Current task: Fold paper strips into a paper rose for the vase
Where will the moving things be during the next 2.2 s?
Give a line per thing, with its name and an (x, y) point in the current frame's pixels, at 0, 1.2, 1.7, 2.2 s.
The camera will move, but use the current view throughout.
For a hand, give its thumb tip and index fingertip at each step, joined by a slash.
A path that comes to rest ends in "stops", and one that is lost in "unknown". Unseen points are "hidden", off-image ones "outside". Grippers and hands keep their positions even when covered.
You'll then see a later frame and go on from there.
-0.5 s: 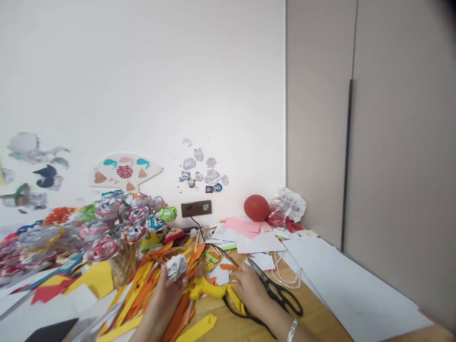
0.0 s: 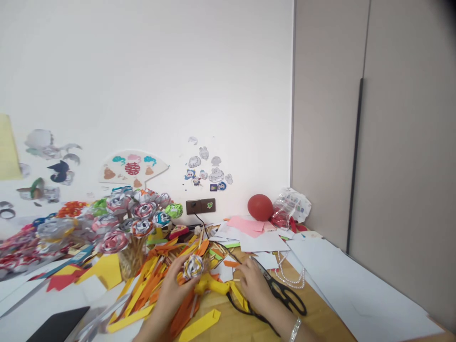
white and yellow paper rose: (193, 267) (117, 226) (195, 256) (207, 277)
left hand: (198, 271)/(193, 256) (125, 224)/(109, 215) (196, 261)/(191, 249) (210, 282)/(205, 267)
right hand: (246, 278)/(234, 270) (241, 285)/(232, 289) (240, 281)/(233, 285) (242, 280)/(233, 280)

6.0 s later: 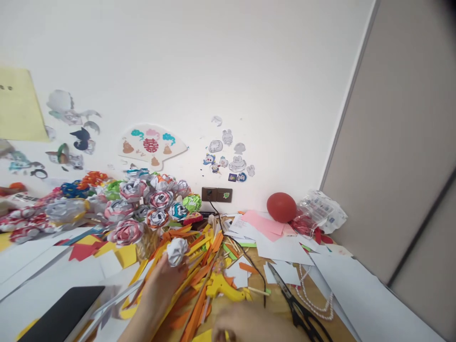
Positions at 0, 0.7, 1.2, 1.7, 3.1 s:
white and yellow paper rose: (177, 251) (169, 250) (161, 251) (164, 251) (185, 259)
left hand: (171, 252)/(177, 241) (163, 250)/(172, 243) (158, 252)/(165, 246) (161, 252)/(165, 249) (179, 259)/(190, 255)
right hand: outside (190, 303)/(188, 308) (201, 271)/(194, 271) (193, 270)/(189, 271) (221, 292)/(221, 276)

